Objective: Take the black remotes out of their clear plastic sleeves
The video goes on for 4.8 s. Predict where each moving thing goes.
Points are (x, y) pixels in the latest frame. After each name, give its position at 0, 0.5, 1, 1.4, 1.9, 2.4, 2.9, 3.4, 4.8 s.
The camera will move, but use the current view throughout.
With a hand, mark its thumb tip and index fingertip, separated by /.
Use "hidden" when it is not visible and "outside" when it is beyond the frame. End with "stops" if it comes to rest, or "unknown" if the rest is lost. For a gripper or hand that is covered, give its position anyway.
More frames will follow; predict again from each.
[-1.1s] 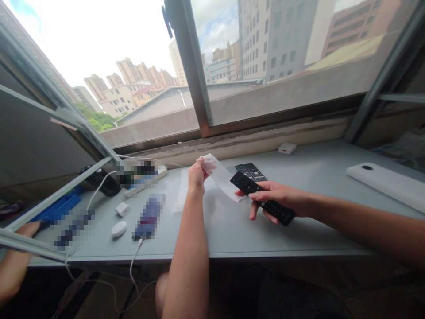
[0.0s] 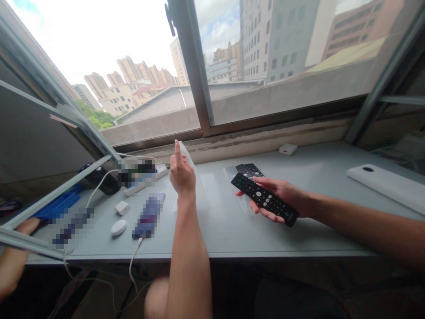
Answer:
black remote control: (264, 198) (261, 189) (258, 186) (258, 187) (256, 183) (263, 187) (257, 185) (260, 182) (254, 176)
translucent plastic sleeve: (187, 158) (187, 185) (186, 188) (184, 184) (183, 190) stops
left hand: (183, 159)/(177, 143) (193, 172)/(181, 170) (195, 182)/(181, 172) (188, 174)/(181, 167) (196, 179)/(189, 177) (192, 178)/(190, 177) (214, 166)/(212, 163) (222, 167)/(222, 165) (222, 168)/(222, 167)
right hand: (253, 180)/(239, 194) (253, 178)/(244, 180) (254, 178)/(243, 181) (254, 179)/(244, 183) (255, 174)/(243, 180) (256, 173)/(244, 180) (252, 176)/(244, 180) (255, 172)/(245, 176) (255, 173)/(247, 174)

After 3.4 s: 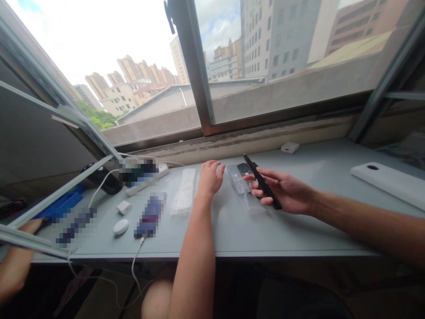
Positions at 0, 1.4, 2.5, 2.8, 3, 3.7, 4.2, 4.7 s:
black remote control: (262, 182) (256, 175) (264, 167) (259, 169) (257, 174) (247, 172) (241, 182) (240, 183)
clear plastic bag with small parts: (244, 191) (244, 191) (245, 191) (244, 193) (242, 192) (223, 194) stops
left hand: (223, 166)/(222, 164) (223, 168)/(223, 166) (235, 173)/(235, 169) (239, 178)/(240, 172) (235, 178)/(241, 173) (228, 177)/(232, 172) (224, 175)/(227, 166) (229, 178)/(231, 169)
right hand: (256, 171)/(246, 175) (257, 172)/(248, 173) (257, 178)/(254, 161) (263, 164)/(257, 150) (258, 170)/(249, 160) (250, 199)/(243, 164) (246, 205)/(239, 182) (244, 203)/(236, 187)

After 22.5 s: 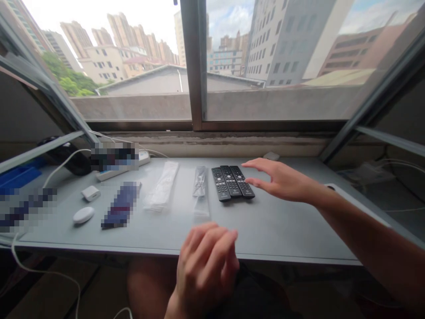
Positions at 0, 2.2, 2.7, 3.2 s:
translucent plastic sleeve: (162, 185) (187, 156) stops
left hand: (223, 229)/(232, 218) (184, 155)/(188, 152) stops

